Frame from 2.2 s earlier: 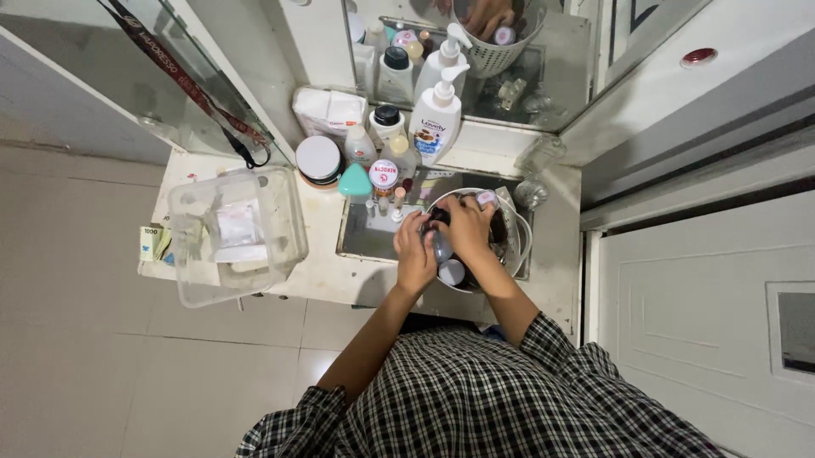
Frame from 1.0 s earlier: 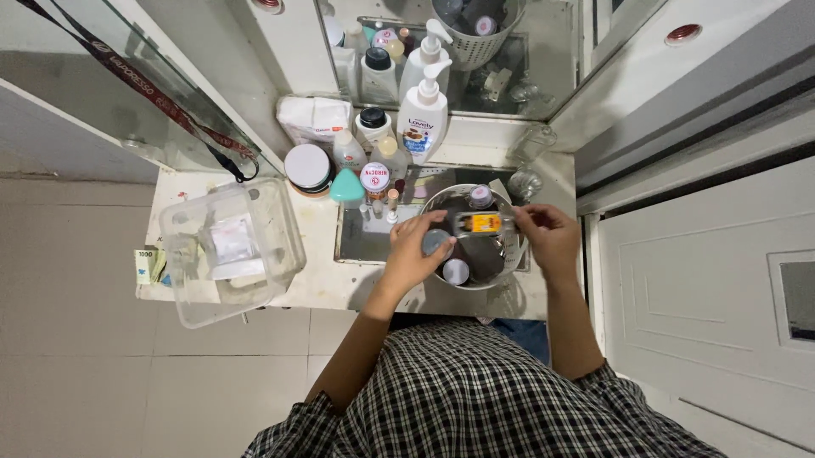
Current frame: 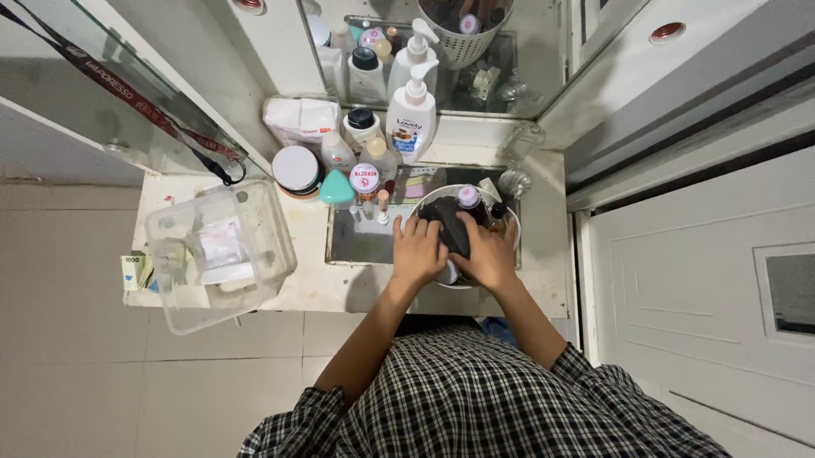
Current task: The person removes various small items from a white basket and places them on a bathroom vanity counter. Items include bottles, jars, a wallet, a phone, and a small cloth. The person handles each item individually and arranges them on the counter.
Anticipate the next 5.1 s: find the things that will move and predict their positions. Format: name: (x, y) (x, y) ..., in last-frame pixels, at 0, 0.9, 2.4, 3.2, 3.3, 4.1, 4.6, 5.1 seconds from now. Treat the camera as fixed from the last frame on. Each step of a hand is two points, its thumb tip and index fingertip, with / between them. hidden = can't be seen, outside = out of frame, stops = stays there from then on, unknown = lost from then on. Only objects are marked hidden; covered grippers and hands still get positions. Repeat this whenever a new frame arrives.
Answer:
dark grey glasses case: (453, 229) (461, 213) (431, 199) (414, 186) (415, 190) (463, 229) stops
black sunglasses: hidden hidden hidden (469, 214) (479, 213) (429, 220) stops
left hand: (442, 247)/(438, 230) (415, 227)/(413, 213) (432, 205)/(408, 179) (410, 202)/(388, 171) (419, 205)/(397, 174) (458, 244)/(434, 195) (442, 232)/(424, 207) (457, 234)/(410, 189)
right hand: (453, 255)/(459, 213) (470, 228)/(485, 197) (472, 242)/(466, 240) (511, 229)/(509, 221) (521, 228)/(520, 221) (467, 247)/(471, 237) (510, 219)/(510, 215) (453, 253)/(458, 219)

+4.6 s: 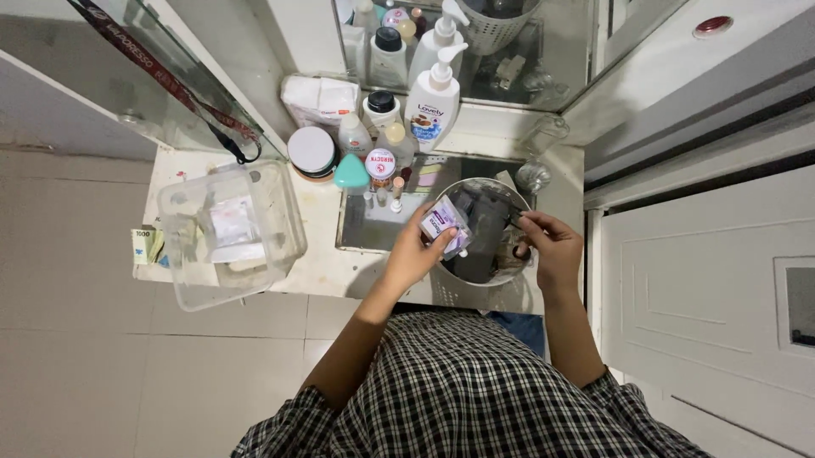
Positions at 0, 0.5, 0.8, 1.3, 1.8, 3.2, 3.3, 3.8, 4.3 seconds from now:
left hand: (455, 231)/(437, 204) (470, 234)/(425, 185) (467, 240)/(424, 187) (470, 242)/(459, 199) (455, 252)/(439, 214) (456, 250)/(449, 216) stops
right hand: (524, 219)/(524, 215) (465, 252)/(471, 218) (455, 246)/(448, 244) (471, 223)/(456, 243) (454, 248)/(459, 218) (474, 234)/(486, 206) stops

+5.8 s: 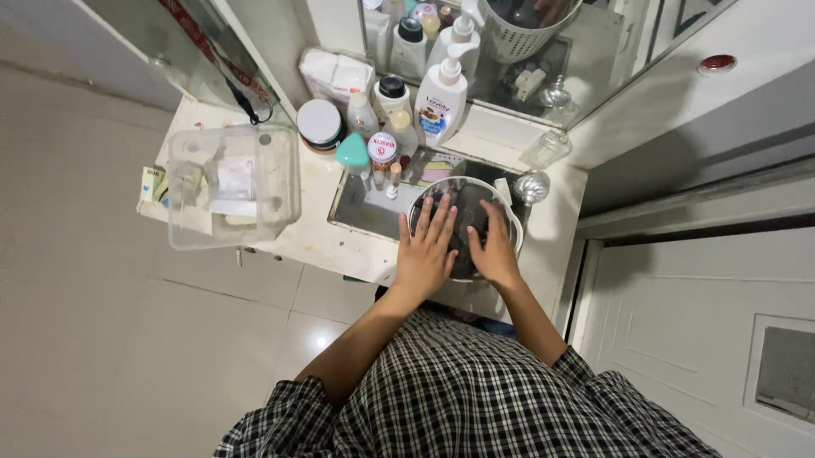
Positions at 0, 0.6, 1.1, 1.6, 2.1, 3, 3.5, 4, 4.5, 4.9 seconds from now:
dark grey glasses case: (470, 229) (482, 205) (417, 222) (455, 231) (466, 230) (471, 206) (454, 206) (441, 206) (448, 201) (453, 202)
silver and lilac spouted sachet: hidden (443, 251) (443, 251) (443, 251) (438, 230) (400, 189) (363, 198) (363, 214) stops
left hand: (454, 251)/(455, 207) (457, 249)/(437, 208) (436, 243)/(398, 222) (476, 262)/(447, 223) (444, 258)/(416, 227) (404, 204)/(400, 195) (361, 212)/(359, 199) (365, 230)/(361, 212) (385, 210)/(383, 188) (414, 206)/(412, 179)
right hand: (470, 226)/(481, 196) (467, 225)/(515, 172) (515, 193)/(513, 172) (463, 214)/(471, 180) (455, 238)/(467, 188) (463, 206)/(493, 171) (448, 204)/(469, 181) (431, 204)/(482, 168) (437, 199)/(474, 161) (459, 202)/(482, 165)

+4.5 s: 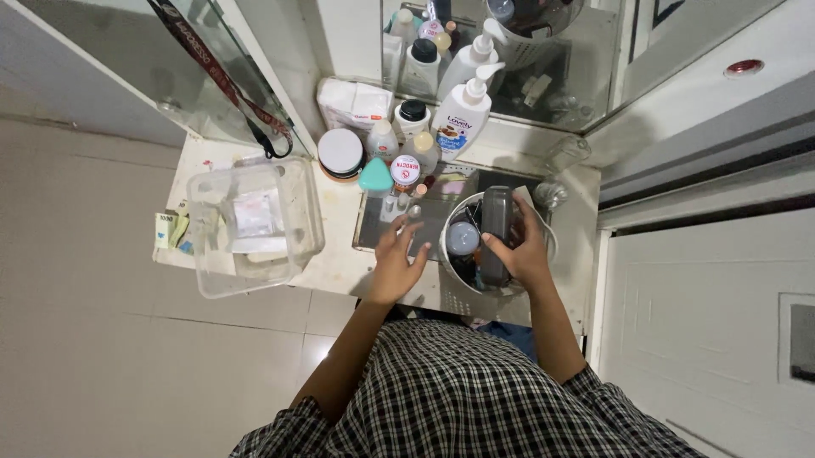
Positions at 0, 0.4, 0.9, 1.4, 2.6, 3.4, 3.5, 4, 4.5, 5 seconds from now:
white perforated basket: (495, 243) (495, 243) (495, 243) (495, 243) (495, 243) (495, 243) (495, 243) (481, 242) (516, 236) (515, 243)
dark grey glasses case: (497, 235) (499, 235) (446, 243) (375, 263) (359, 251) stops
dark bottle with lilac cap: hidden hidden hidden hidden (485, 218) (497, 235) (485, 247) (407, 245) (423, 237) (421, 232)
left hand: (427, 245)/(422, 223) (463, 244)/(458, 217) (454, 245)/(428, 220) (379, 254)/(361, 248) (473, 246)/(482, 234) (490, 272)/(474, 236) (490, 272)/(474, 238) (426, 259)/(401, 239) (436, 250)/(425, 225) (426, 244)/(421, 221)
right hand: (481, 233)/(513, 191) (503, 233)/(519, 193) (471, 235)/(470, 202) (498, 229)/(491, 219) (480, 234)/(495, 207) (479, 244)/(489, 221) (484, 265)/(488, 211) (462, 303)/(454, 286) (477, 260)/(477, 240) (460, 258)/(465, 241)

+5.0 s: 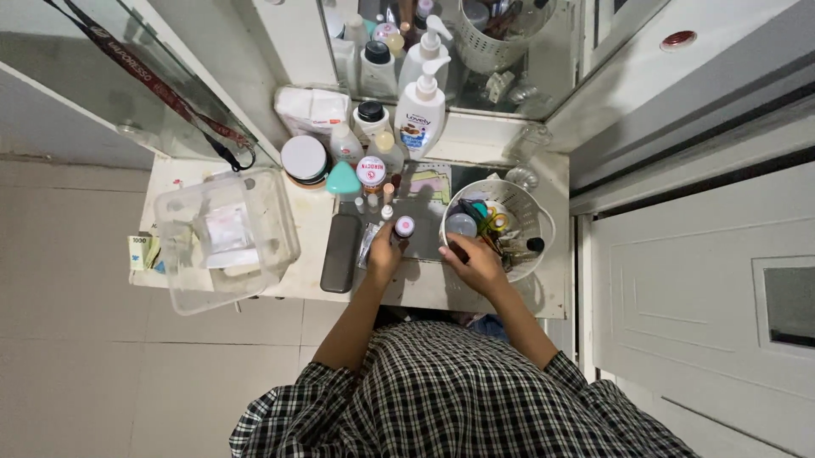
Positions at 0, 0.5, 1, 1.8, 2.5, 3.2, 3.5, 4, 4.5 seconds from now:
translucent baby bottle: (461, 228) (476, 234) (523, 242) (407, 265) (387, 262) (393, 252) stops
small black bottle: hidden hidden (483, 268) hidden hidden (465, 260) (470, 259) (498, 253) (385, 264)
left hand: (409, 241)/(401, 219) (412, 257)/(395, 235) (454, 265)/(437, 245) (425, 273)/(379, 249) (400, 276)/(377, 245) (413, 289)/(394, 271) (421, 288)/(408, 274) (508, 283)/(483, 240) (397, 265)/(365, 258)
right hand: (441, 250)/(445, 233) (466, 255)/(461, 208) (525, 213)/(524, 198) (459, 256)/(459, 239) (473, 237)/(471, 231) (468, 265)/(452, 250) (471, 269)/(463, 245) (508, 239)/(501, 229) (479, 239)/(468, 237)

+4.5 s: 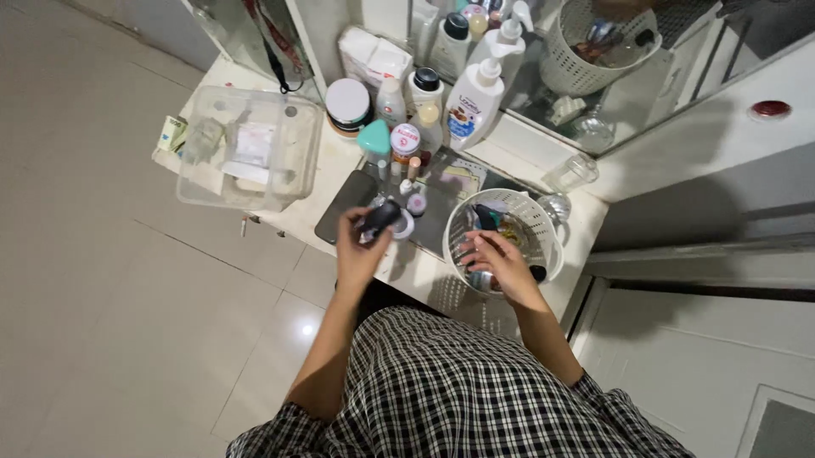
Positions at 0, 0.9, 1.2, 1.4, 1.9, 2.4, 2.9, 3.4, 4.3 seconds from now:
black sunglasses: (483, 223) (483, 223) (483, 223) (483, 223) (483, 223) (487, 227) (496, 222) (465, 226) (365, 182)
small black bottle: (378, 220) (351, 190) (405, 186) (436, 192) (450, 215) (437, 213) stops
left hand: (390, 228)/(364, 210) (362, 199)/(346, 178) (407, 203)/(404, 174) (431, 206)/(431, 177) (448, 204)/(446, 202) (448, 229)/(445, 192) (464, 239)/(461, 219) (460, 227)/(454, 217) (357, 183)/(355, 172)
right hand: (477, 237)/(468, 233) (460, 232)/(461, 224) (442, 268)/(454, 240) (446, 269)/(461, 246) (519, 243)/(520, 238) (491, 246)/(501, 219) (502, 234)/(513, 215) (459, 243)/(478, 208) (428, 197)/(434, 183)

